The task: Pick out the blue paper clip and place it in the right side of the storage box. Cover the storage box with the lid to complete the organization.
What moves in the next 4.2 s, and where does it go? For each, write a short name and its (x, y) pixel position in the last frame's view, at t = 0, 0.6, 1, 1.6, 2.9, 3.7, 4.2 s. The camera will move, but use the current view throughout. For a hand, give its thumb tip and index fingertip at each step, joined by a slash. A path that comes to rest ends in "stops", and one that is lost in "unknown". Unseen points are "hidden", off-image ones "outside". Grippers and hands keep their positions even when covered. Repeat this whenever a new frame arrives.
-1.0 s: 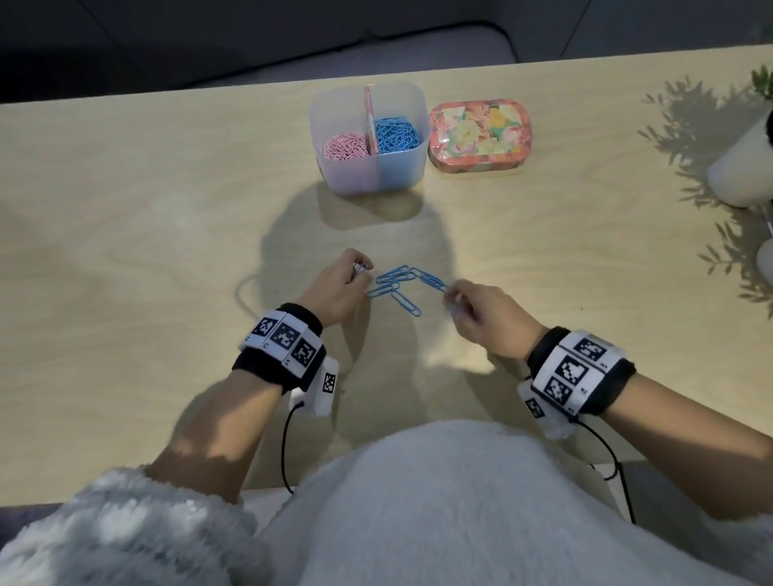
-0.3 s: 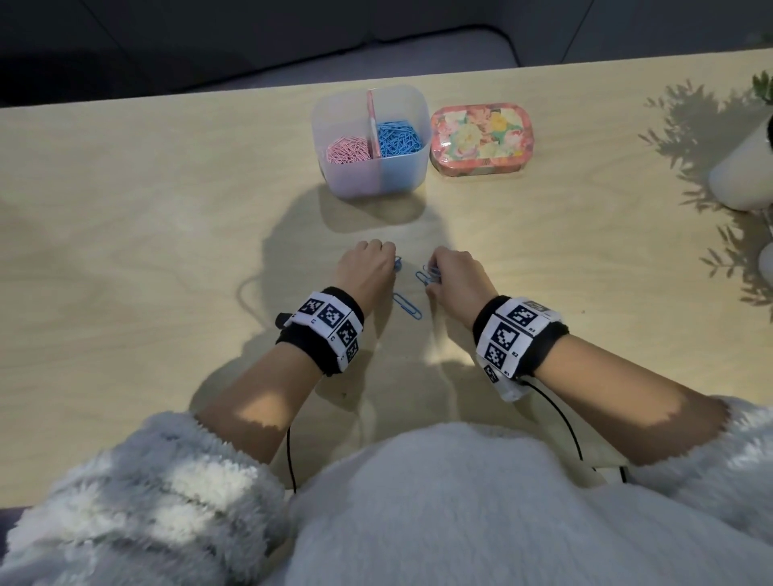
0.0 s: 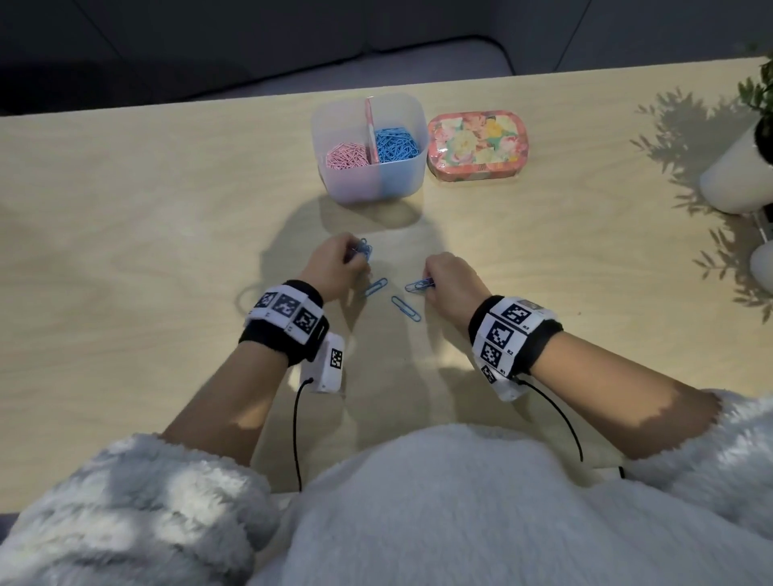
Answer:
bunch of blue paper clips: (361, 249) (366, 280) (381, 257) (406, 263) hidden hidden hidden
bunch of blue paper clips: (420, 285) (419, 298) (466, 271) hidden hidden hidden hidden
pink floral lid: (477, 145) (477, 145) (477, 145) (477, 145) (485, 154) (394, 167) (388, 171)
translucent divided storage box: (371, 149) (371, 149) (371, 149) (371, 149) (374, 149) (389, 214) (394, 216)
left hand: (357, 256)/(365, 254) (376, 289)/(366, 280) (386, 263)/(378, 268) (415, 267)/(400, 258) (323, 131)/(306, 104) (325, 178)/(317, 169) (344, 153)/(342, 159)
right hand: (435, 282)/(430, 281) (396, 315)/(409, 307) (452, 277)/(453, 277) (402, 113)/(388, 96) (500, 168)/(538, 145) (428, 167)/(448, 143) (425, 157)/(445, 136)

